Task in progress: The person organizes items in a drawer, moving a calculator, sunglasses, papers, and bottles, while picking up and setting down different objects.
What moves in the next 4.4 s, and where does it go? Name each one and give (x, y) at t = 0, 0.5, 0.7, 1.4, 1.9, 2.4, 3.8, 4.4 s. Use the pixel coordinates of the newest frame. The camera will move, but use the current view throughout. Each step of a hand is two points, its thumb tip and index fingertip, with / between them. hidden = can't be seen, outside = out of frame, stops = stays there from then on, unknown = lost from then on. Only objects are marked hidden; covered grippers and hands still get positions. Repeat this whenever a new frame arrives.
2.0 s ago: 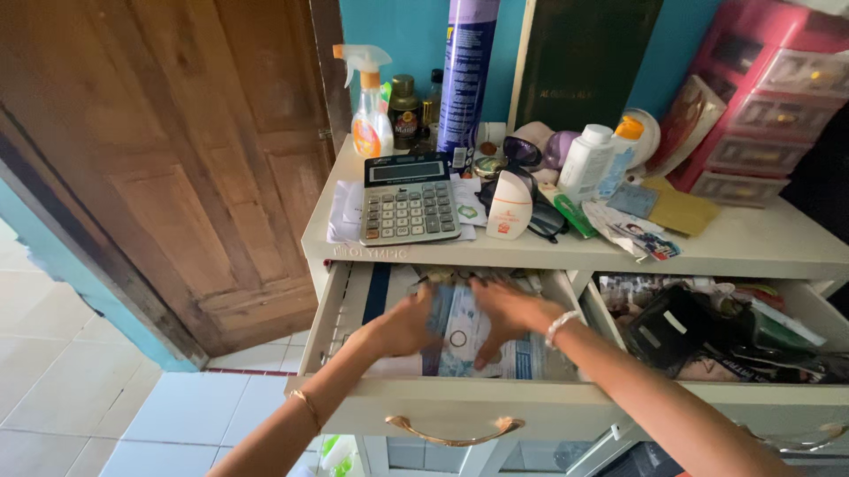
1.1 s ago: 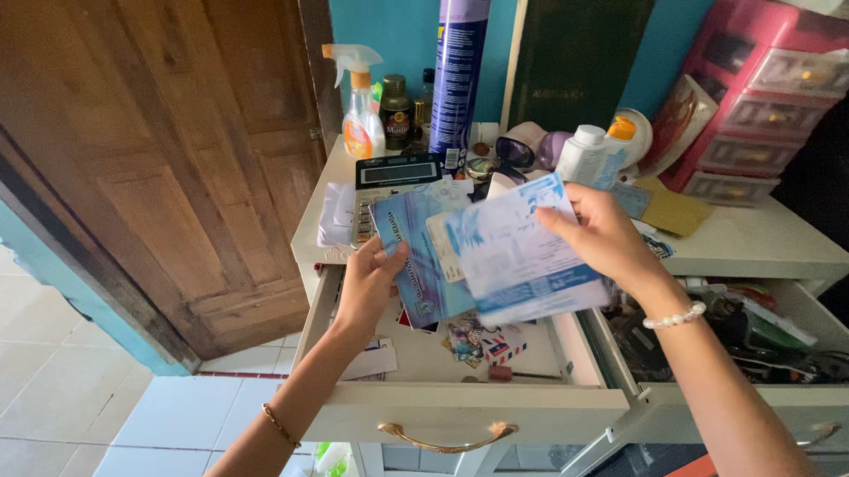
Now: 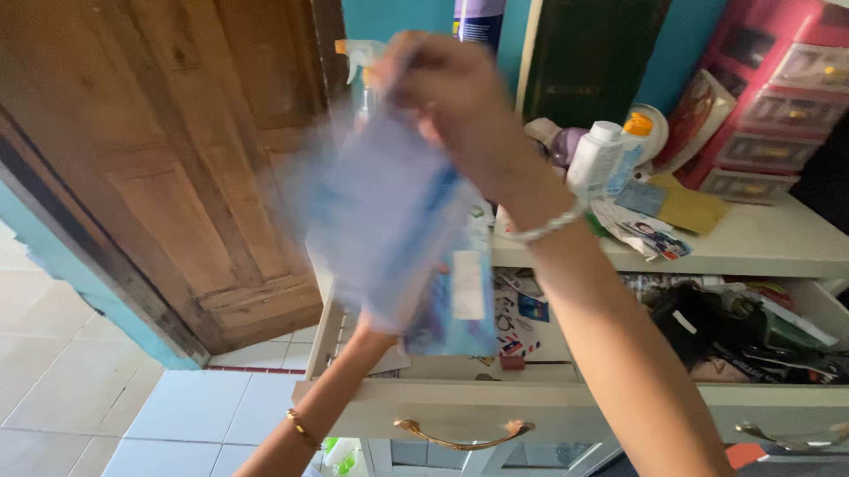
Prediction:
blue and white printed leaflet: (378, 219) (312, 308) (285, 344) (187, 476) stops
blue booklet with white label: (451, 298) (423, 304) (396, 346) stops
striped airmail envelope with paper scraps: (515, 337) (515, 337) (515, 337) (455, 317) (423, 339) (428, 328) (292, 299) (251, 317)
pink cosmetic applicator wand: (523, 362) (523, 362) (523, 362) (523, 362) (523, 362) (466, 305) hidden hidden
left hand: (422, 264)/(437, 268) (397, 269)/(407, 287) (380, 309)/(392, 324) (406, 303)/(375, 280) (421, 337)/(405, 301) (425, 326)/(410, 297) (310, 291)/(316, 279) (263, 314)/(247, 281)
right hand: (394, 79)/(392, 90) (452, 205)/(481, 244) (516, 325)/(510, 316) (444, 327)/(459, 330) (483, 304)/(487, 270) (483, 314)/(493, 302) (322, 235)/(299, 267) (297, 269)/(291, 264)

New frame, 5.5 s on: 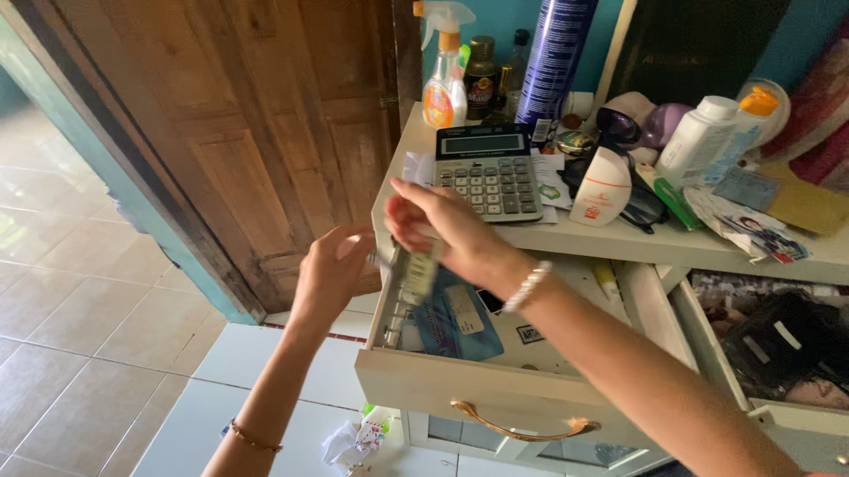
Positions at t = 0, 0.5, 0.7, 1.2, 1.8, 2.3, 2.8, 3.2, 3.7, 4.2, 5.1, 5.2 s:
small green-patterned packet: (419, 274) (404, 244) (444, 263) (468, 257) hidden hidden hidden hidden hidden hidden hidden hidden
small yellow bottle with white cap: (606, 280) (606, 280) hidden hidden hidden hidden (568, 288) (660, 209) (721, 198) (698, 205) (705, 216) (705, 216)
left hand: (365, 231)/(371, 226) (393, 229)/(402, 245) (444, 243)/(451, 247) (467, 256)/(463, 252) (453, 295)/(445, 278) (500, 307)/(490, 301) (547, 330)/(539, 289) (381, 269)/(368, 275) (448, 301)/(417, 295) (510, 333)/(517, 304) (529, 337)/(527, 311) (531, 337)/(524, 313)
right hand: (396, 185)/(395, 216) (426, 171)/(401, 202) (518, 176)/(474, 224) (571, 261)/(568, 285) (596, 293)/(580, 283) (599, 300)/(592, 296) (551, 300)/(544, 295) (655, 202)/(646, 203) (709, 189)/(704, 197) (675, 211)/(699, 212) (625, 282)/(633, 273) (591, 333)/(598, 312)

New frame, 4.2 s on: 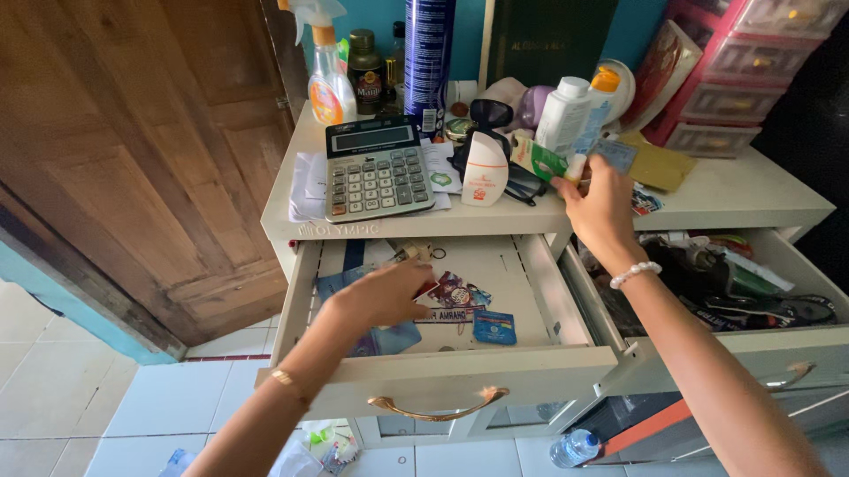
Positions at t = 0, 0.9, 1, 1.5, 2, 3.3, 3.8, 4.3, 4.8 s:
blue booklet with white label: (378, 325) (378, 325) (378, 325) (378, 325) (378, 325) (378, 325) (367, 308) (407, 310) (406, 313)
small bright blue card: (494, 327) (494, 327) (494, 327) (488, 314) (453, 297) hidden hidden hidden hidden
colorful cartoon stickers: (455, 291) (467, 289) (463, 286) (425, 248) (363, 253) hidden hidden hidden hidden
short metal ruler: (353, 254) (353, 254) (353, 254) (353, 254) (353, 254) (353, 254) (353, 254) (353, 254) (360, 286)
left hand: (427, 317)/(432, 288) (450, 318)/(446, 294) (451, 317)/(443, 296) (418, 287)/(417, 275) (342, 297)/(336, 293) (280, 271)/(293, 255) (350, 299)/(335, 272) (376, 313)/(386, 287) (367, 258)/(356, 245)
right hand: (553, 180)/(573, 179) (514, 250)/(520, 241) (498, 303)/(503, 283) (508, 330)/(489, 305) (455, 302)/(454, 299) (336, 274)/(342, 294) (391, 308)/(396, 273) (422, 279)/(410, 250) (454, 284)/(449, 273)

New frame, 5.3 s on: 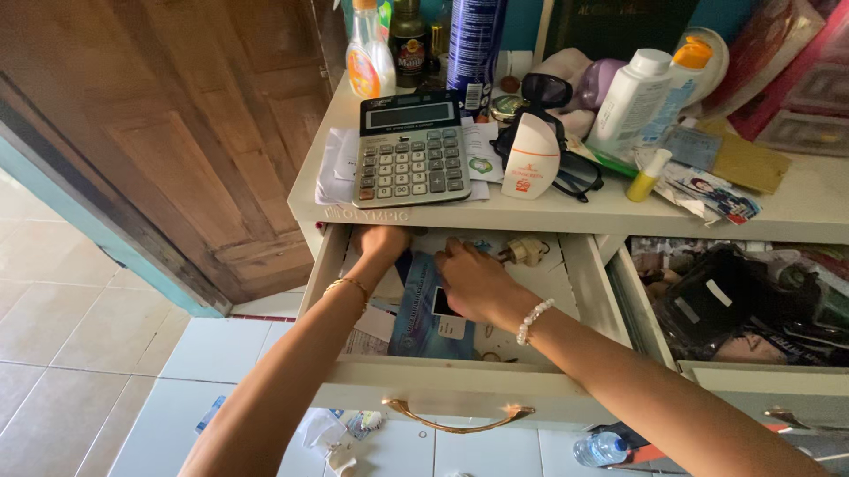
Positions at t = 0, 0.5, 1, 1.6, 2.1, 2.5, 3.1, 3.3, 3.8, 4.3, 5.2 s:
blue booklet with white label: (431, 311) (431, 311) (477, 324) (505, 326) stops
red portrait photo: (446, 303) (446, 303) (500, 317) (527, 331) stops
short metal ruler: (403, 264) (398, 262) (425, 242) (451, 249) (447, 253) (474, 270) (738, 136) (818, 150) (756, 156) (708, 161) (708, 161)
left hand: (405, 231)/(396, 233) (393, 228)/(388, 227) (398, 248)/(390, 239) (423, 238)/(435, 230) (416, 245)/(434, 233) (371, 273)/(404, 239) (438, 269)/(441, 256) (419, 259)/(403, 265) (366, 300)/(352, 300) (381, 248)/(388, 235) (383, 246)/(389, 240)
right hand: (451, 283)/(443, 264) (454, 275)/(446, 262) (473, 281)/(448, 267) (491, 277)/(496, 278) (456, 267)/(469, 260) (509, 277)/(519, 286) (758, 215)/(746, 223) (824, 192)/(839, 185) (788, 172)/(827, 148) (592, 313)/(597, 317) (410, 230)/(407, 214)

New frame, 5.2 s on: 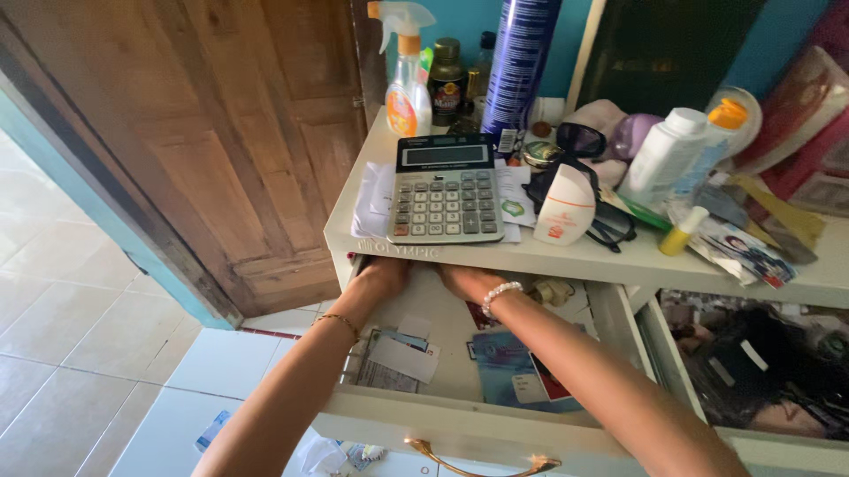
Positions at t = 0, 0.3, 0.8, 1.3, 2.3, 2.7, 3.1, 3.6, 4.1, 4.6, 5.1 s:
dark red cartoon sticker: (480, 315) (480, 315) (480, 315) (480, 315) (480, 315) (480, 315) (480, 315) (480, 315) (480, 315) (480, 315) (513, 293)
left hand: (403, 272)/(409, 266) (409, 267)/(408, 262) (402, 260)/(409, 247) (416, 270)/(424, 255) (430, 342)/(422, 296) (414, 340)/(408, 310) (426, 334)/(436, 305) (558, 268)/(532, 247) (611, 288)/(570, 291) (422, 298)/(408, 291) (522, 373)/(510, 327)
right hand: (435, 260)/(433, 244) (434, 257)/(430, 250) (452, 262)/(453, 256) (454, 275)/(449, 263) (448, 296)/(445, 291) (444, 319)/(435, 305) (426, 306)/(419, 305) (563, 293)/(551, 267) (778, 231)/(768, 219) (750, 179)/(739, 172) (595, 336)/(566, 327)

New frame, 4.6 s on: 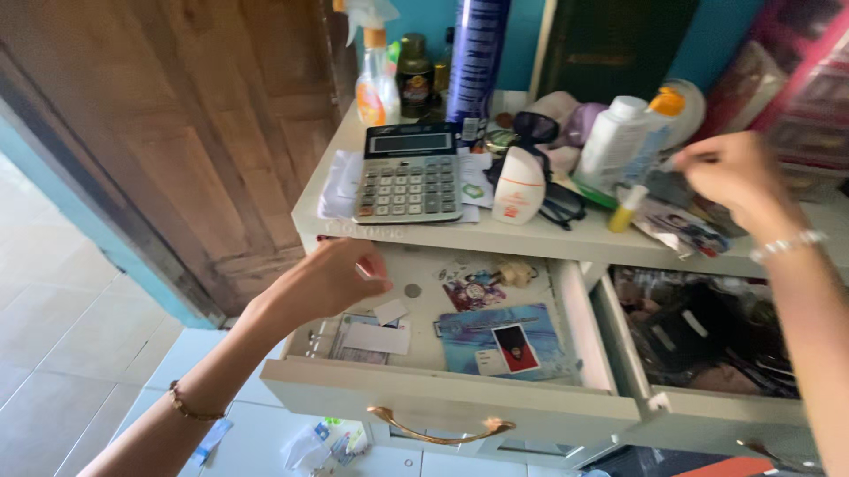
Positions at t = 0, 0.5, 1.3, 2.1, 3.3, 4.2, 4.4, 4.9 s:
blue booklet with white label: (501, 347) (501, 347) (532, 304) (572, 313) (530, 310) (679, 209) stops
red portrait photo: (515, 348) (515, 348) hidden (591, 322) (572, 309) (680, 212) stops
Dharma Patra name patch: hidden hidden (474, 340) (479, 329) hidden (646, 298) stops
small stack of white cards: (377, 337) (377, 337) (377, 337) (377, 337) (377, 337) (384, 334) (389, 324) (413, 271)
printed identity card: (361, 354) (361, 354) (361, 354) (361, 354) (361, 354) (361, 354) (361, 354) (417, 335)
left hand: (386, 281)/(373, 275) (486, 354)/(476, 312) (463, 309)/(462, 271) (479, 323)/(470, 281) (426, 267)/(434, 282) (359, 370)/(387, 296) (368, 354)/(388, 301) (410, 286)/(416, 273)
right hand: (691, 170)/(682, 163) (544, 312)/(519, 305) (546, 313)/(553, 297) (565, 312)/(581, 291) (555, 312)/(560, 297) unknown

